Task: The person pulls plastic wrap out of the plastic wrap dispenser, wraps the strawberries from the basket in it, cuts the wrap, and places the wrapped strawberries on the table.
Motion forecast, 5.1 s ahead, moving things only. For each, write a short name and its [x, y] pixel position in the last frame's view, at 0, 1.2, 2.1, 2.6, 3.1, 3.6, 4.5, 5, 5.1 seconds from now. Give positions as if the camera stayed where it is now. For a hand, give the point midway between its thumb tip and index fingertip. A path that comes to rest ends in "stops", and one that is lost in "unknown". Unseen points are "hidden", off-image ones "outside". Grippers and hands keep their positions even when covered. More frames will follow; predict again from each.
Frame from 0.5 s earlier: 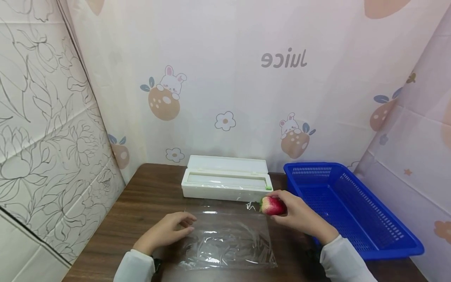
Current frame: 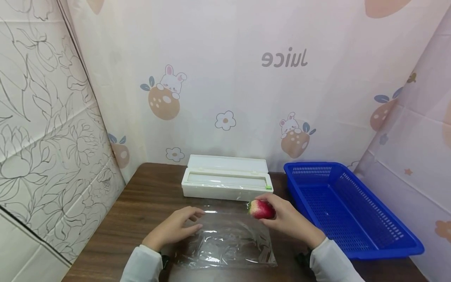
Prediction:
red strawberry: [262, 209] [242, 222] [235, 227] [233, 228] [230, 232] [230, 241] [228, 246] stops
left hand: [210, 221] [222, 218] [231, 228] [232, 230] [229, 234] [228, 243] stops
right hand: [266, 212] [246, 225] [240, 230] [238, 232] [239, 235] [239, 244] [238, 250] stops

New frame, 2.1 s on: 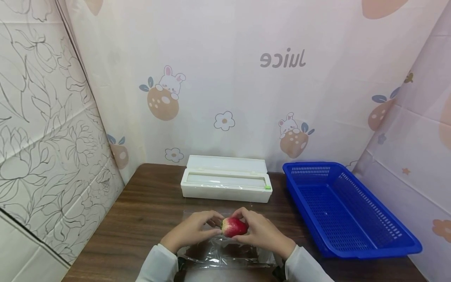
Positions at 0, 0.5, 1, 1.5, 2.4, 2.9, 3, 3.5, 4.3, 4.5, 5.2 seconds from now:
red strawberry: [234, 227] [233, 228] [230, 232] [229, 241] [228, 246] stops
left hand: [230, 228] [231, 230] [228, 234] [227, 243] [227, 249] [227, 248] [226, 246] [215, 245] [212, 267] [212, 267] [221, 253]
right hand: [239, 230] [237, 232] [238, 235] [238, 244] [237, 250] [237, 250] [238, 249] [247, 251] [250, 265] [251, 265] [250, 257]

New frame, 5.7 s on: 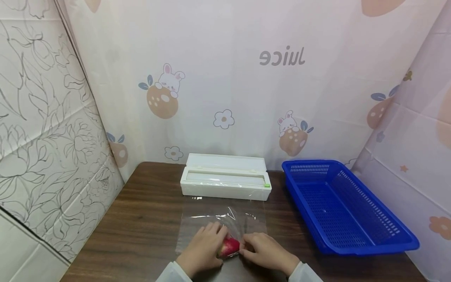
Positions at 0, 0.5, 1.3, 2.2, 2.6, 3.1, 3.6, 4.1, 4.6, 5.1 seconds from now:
red strawberry: [228, 247] [228, 246] [227, 241] [225, 239] [225, 239] [225, 239] [225, 239] [226, 237] [227, 234] [226, 231]
clear plastic wrap sheet: [224, 223] [224, 223] [224, 220] [224, 217] [223, 217] [224, 216] [223, 217] [223, 216] stops
left hand: [232, 252] [235, 249] [232, 242] [231, 236] [230, 232] [222, 227] [227, 244] [229, 240] [230, 235] [231, 232]

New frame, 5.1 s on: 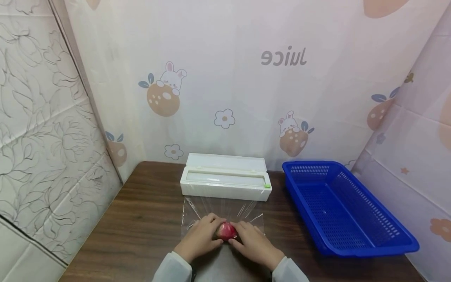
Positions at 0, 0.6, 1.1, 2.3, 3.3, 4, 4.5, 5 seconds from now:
red strawberry: [226, 231] [226, 228] [227, 227] [225, 222] [225, 217] [226, 215] stops
left hand: [231, 232] [232, 228] [229, 227] [228, 219] [226, 215] [207, 206] [230, 216] [230, 213]
right hand: [237, 234] [235, 232] [234, 228] [236, 222] [231, 218] [232, 218] [232, 217] [232, 213]

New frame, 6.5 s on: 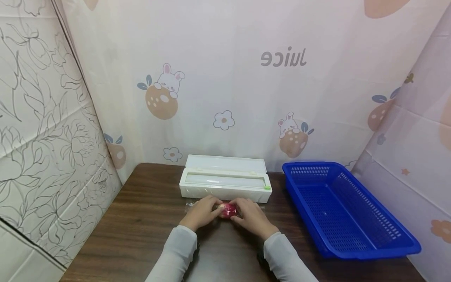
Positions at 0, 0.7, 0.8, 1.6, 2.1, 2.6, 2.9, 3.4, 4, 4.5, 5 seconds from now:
left hand: [230, 208] [229, 208] [229, 208] [228, 208] [224, 200] [197, 180] [193, 179] stops
right hand: [237, 212] [238, 210] [238, 210] [238, 210] [238, 208] [238, 208] [239, 209] [244, 207] [266, 187] [268, 188] [269, 190]

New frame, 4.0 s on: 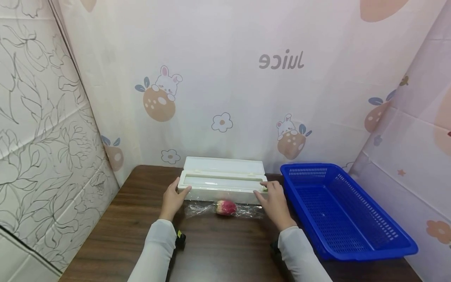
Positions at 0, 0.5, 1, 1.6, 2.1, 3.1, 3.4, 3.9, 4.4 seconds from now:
green slide cutter tab: [265, 189] [266, 189] [264, 189] [264, 190] [262, 189] [259, 189] [256, 189] stops

